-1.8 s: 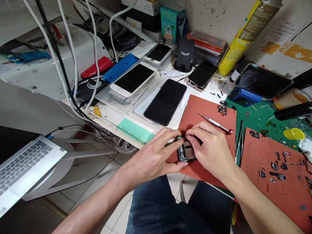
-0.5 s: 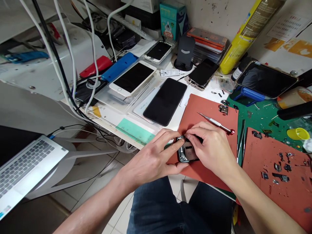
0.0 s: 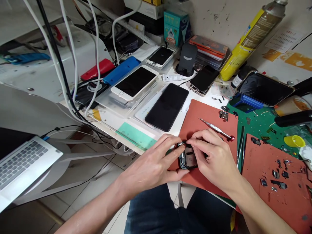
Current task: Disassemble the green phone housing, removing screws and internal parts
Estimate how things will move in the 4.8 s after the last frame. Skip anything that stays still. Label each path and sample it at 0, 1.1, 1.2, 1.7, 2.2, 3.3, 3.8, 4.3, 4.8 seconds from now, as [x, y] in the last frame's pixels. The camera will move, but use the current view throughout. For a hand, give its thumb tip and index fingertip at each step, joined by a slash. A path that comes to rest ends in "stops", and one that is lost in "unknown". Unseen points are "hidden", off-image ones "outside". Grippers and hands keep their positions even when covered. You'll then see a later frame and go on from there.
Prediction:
green phone housing: [197, 155] [197, 155] [196, 155] [197, 154] [203, 153] [204, 154] [203, 154] stops
silver screwdriver with red cap: [217, 129] [217, 129] [217, 129] [217, 129] [217, 129] [219, 133] [218, 144] [220, 148] [209, 180]
left hand: [187, 168]/[190, 149] [186, 167]/[188, 148] [185, 167]/[188, 149] [187, 168]/[190, 149] [186, 168]/[189, 150] [186, 167]/[189, 150] [186, 166]/[192, 150] [187, 166]/[192, 150] [183, 159]/[189, 152]
right hand: [198, 144]/[184, 144] [197, 145]/[185, 143] [197, 145]/[185, 143] [193, 140]/[186, 141] [222, 145]/[216, 145] [228, 133]/[224, 136] [216, 146]/[213, 143] [222, 152]/[216, 150] [206, 179]/[201, 174]

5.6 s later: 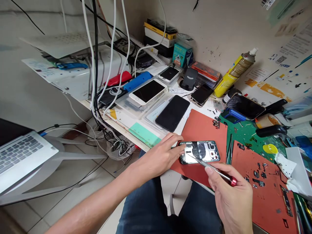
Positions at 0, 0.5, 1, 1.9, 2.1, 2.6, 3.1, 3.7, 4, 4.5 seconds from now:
silver screwdriver with red cap: [211, 168] [212, 166] [206, 163] [205, 163] [205, 163] [207, 163] [209, 164] [202, 162] stops
left hand: [181, 153]/[188, 150] [183, 153]/[188, 149] [182, 153]/[189, 149] [181, 152]/[190, 149] [182, 153]/[189, 150] [182, 152]/[189, 149] [185, 156]/[188, 149] [186, 163]/[188, 147] stops
right hand: [207, 167]/[211, 165] [206, 166]/[229, 160] [199, 166]/[220, 157] [199, 165]/[219, 156] [199, 165]/[219, 156] [201, 165]/[222, 157] [204, 164]/[225, 159] [194, 162]/[211, 162] [192, 162]/[209, 162] [192, 161]/[207, 161]

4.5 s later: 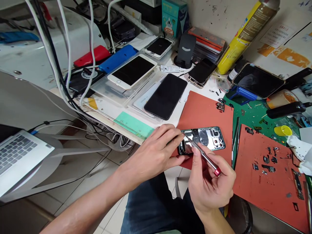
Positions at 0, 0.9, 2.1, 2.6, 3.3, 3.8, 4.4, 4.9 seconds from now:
silver screwdriver with red cap: [202, 153] [211, 155] [209, 160] [209, 158] [209, 156] [216, 162] [203, 156] [205, 157]
left hand: [185, 153]/[186, 139] [188, 155]/[187, 139] [178, 145]/[187, 141] [175, 144]/[187, 140] [171, 144]/[187, 139] [186, 155]/[186, 138] stops
right hand: [192, 152]/[210, 153] [201, 153]/[222, 155] [204, 162]/[220, 160] [204, 160]/[220, 156] [204, 157]/[221, 152] [210, 159]/[230, 163] [195, 154]/[214, 154] [196, 154]/[216, 155]

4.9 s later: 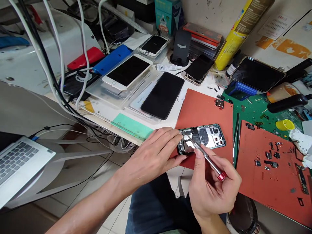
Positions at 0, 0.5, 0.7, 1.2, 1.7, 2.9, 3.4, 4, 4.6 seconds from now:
silver screwdriver with red cap: [205, 155] [198, 157] [198, 157] [197, 156] [194, 156] [186, 156] stops
left hand: [184, 155]/[185, 137] [183, 156]/[185, 141] [182, 155]/[186, 141] [182, 156]/[185, 142] [182, 155]/[186, 143] [178, 152]/[184, 141] [181, 158]/[183, 142] [181, 156]/[183, 142] [181, 155]/[184, 143]
right hand: [195, 153]/[215, 154] [190, 153]/[206, 157] [189, 152]/[206, 156] [189, 152]/[206, 156] [186, 153]/[197, 158] [182, 157]/[183, 158] [184, 158]/[184, 157] stops

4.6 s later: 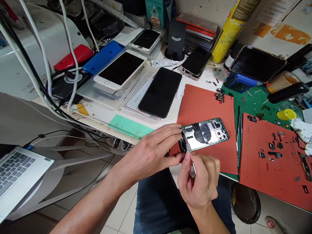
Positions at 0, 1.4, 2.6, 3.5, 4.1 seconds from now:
silver screwdriver with red cap: [190, 154] [190, 154] [191, 153] [192, 154] [226, 160]
left hand: [184, 153]/[187, 141] [185, 153]/[191, 139] [185, 152]/[191, 138] [184, 151]/[190, 136] [182, 127]/[186, 131]
right hand: [189, 156]/[189, 154] [187, 155]/[190, 152] [187, 155]/[190, 151] [190, 154]/[192, 149] [222, 160]/[233, 161]

